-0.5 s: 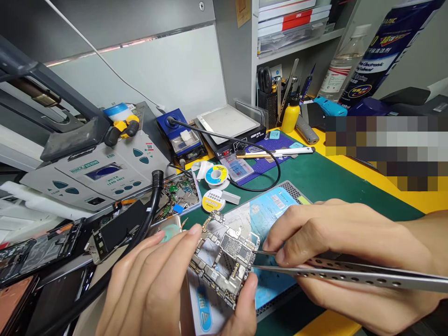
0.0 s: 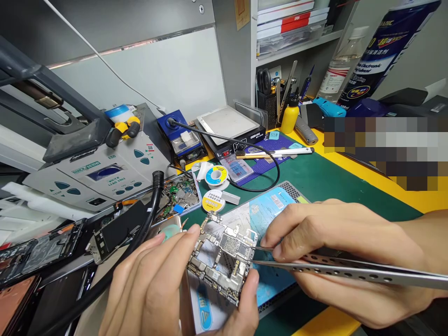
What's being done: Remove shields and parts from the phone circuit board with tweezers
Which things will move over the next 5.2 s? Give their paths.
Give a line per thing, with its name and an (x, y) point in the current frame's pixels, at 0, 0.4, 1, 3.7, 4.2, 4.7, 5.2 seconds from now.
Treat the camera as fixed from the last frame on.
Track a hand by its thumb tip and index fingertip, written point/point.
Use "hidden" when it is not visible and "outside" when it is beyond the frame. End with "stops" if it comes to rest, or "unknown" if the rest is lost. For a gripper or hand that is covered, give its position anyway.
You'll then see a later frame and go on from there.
phone circuit board: hidden hidden (227, 258) hidden hidden (181, 225) (206, 241)
perforated metal tweezers: (354, 270) (353, 271) (349, 270) (320, 196) (289, 144) (263, 167) (256, 167)
right hand: (288, 266)/(279, 274) (291, 269)/(283, 277) (288, 261)/(279, 270) (259, 197)/(268, 204) (222, 130)/(226, 151) (202, 177)/(202, 178) (212, 181)/(210, 183)

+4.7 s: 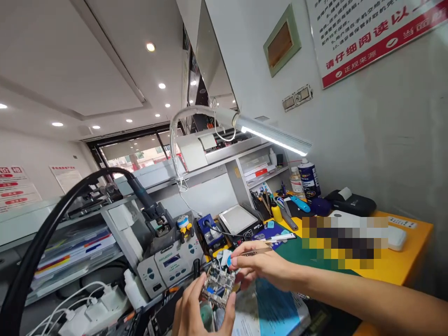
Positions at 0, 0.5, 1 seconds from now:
phone circuit board: (219, 284) (231, 288) (246, 314)
perforated metal tweezers: (258, 248) (254, 248) (259, 257)
left hand: (222, 284)/(205, 273) (241, 302)/(219, 268) (265, 322)/(246, 289)
right hand: (227, 256)/(227, 258) (232, 258)/(231, 261) (232, 276)/(240, 282)

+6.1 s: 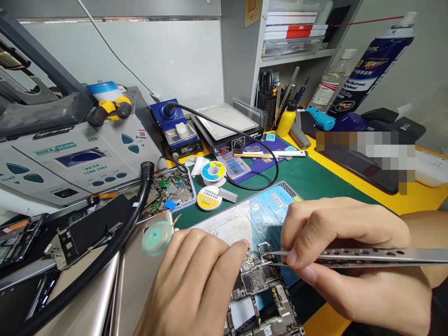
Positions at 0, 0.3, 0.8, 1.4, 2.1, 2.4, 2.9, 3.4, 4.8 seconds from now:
perforated metal tweezers: (354, 257) (353, 259) (353, 253) (352, 253) (350, 261) (349, 266) (350, 265) (350, 265) (350, 270)
left hand: (266, 312)/(247, 250) (257, 299)/(247, 251) (276, 310)/(249, 251) (265, 297)/(248, 249) (267, 300)/(248, 252) (296, 310)/(254, 239) (258, 295)/(247, 250) (250, 287)/(246, 249) (266, 303)/(248, 254)
right hand: (288, 258)/(298, 277) (289, 261)/(297, 280) (287, 257)/(303, 279) (285, 262)/(301, 283) (283, 266)/(290, 280) (288, 276)/(291, 289) (286, 273)/(290, 289) (286, 269)/(285, 283) (289, 273)/(290, 292)

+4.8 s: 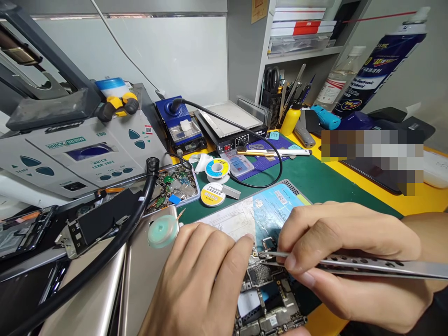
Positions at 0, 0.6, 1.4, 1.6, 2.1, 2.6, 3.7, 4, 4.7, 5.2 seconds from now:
perforated metal tweezers: (354, 265) (355, 267) (355, 270) (354, 271) (355, 274) (353, 275) (354, 280) stops
left hand: (268, 296)/(251, 248) (264, 287)/(255, 246) (264, 291)/(256, 245) (262, 287)/(256, 245) (263, 287)/(255, 245) (272, 288)/(257, 247) (266, 283)/(254, 246) (267, 283)/(253, 246) (268, 287)/(255, 245) (269, 288)/(257, 245)
right hand: (292, 267)/(293, 285) (291, 271)/(292, 287) (292, 284)/(287, 290) (293, 286)/(288, 289) (294, 291)/(286, 294) (287, 290)/(282, 293) outside/(272, 313) (296, 308)/(284, 303) (291, 298)/(285, 301) (293, 296)/(285, 299)

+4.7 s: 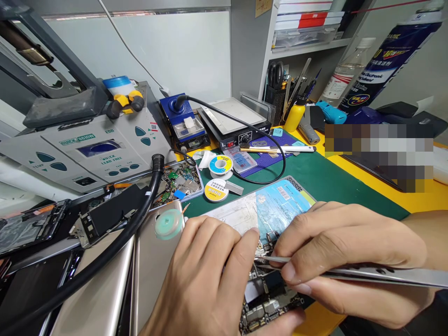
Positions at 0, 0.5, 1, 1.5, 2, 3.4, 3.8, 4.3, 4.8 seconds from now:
perforated metal tweezers: (356, 273) (355, 274) (355, 273) (359, 284) (359, 286) (359, 263) (359, 262) (358, 266) (361, 261)
left hand: (270, 278)/(257, 238) (271, 279)/(259, 238) (278, 279)/(258, 236) (267, 274)/(256, 237) (270, 278)/(257, 240) (263, 271)/(256, 237) stops
right hand: (292, 288)/(287, 290) (295, 286)/(287, 288) (292, 287)/(284, 287) (296, 293)/(285, 295) (294, 290)/(284, 293) (289, 285)/(289, 289) (287, 278)/(288, 286) (293, 283)/(291, 293) (294, 280)/(298, 293)

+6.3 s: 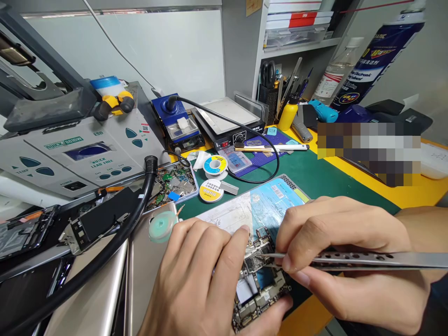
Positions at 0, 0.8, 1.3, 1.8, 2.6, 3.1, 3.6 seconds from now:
left hand: (270, 277)/(249, 236) (272, 280)/(248, 236) (260, 277)/(247, 238) (259, 276)/(245, 235) (267, 274)/(249, 234) (261, 275)/(247, 234) (259, 275)/(243, 236)
right hand: (288, 266)/(293, 284) (284, 293)/(290, 287) (290, 315)/(293, 290) (296, 269)/(299, 292) (296, 267)/(299, 289) (292, 256)/(298, 279) (292, 251)/(303, 272)

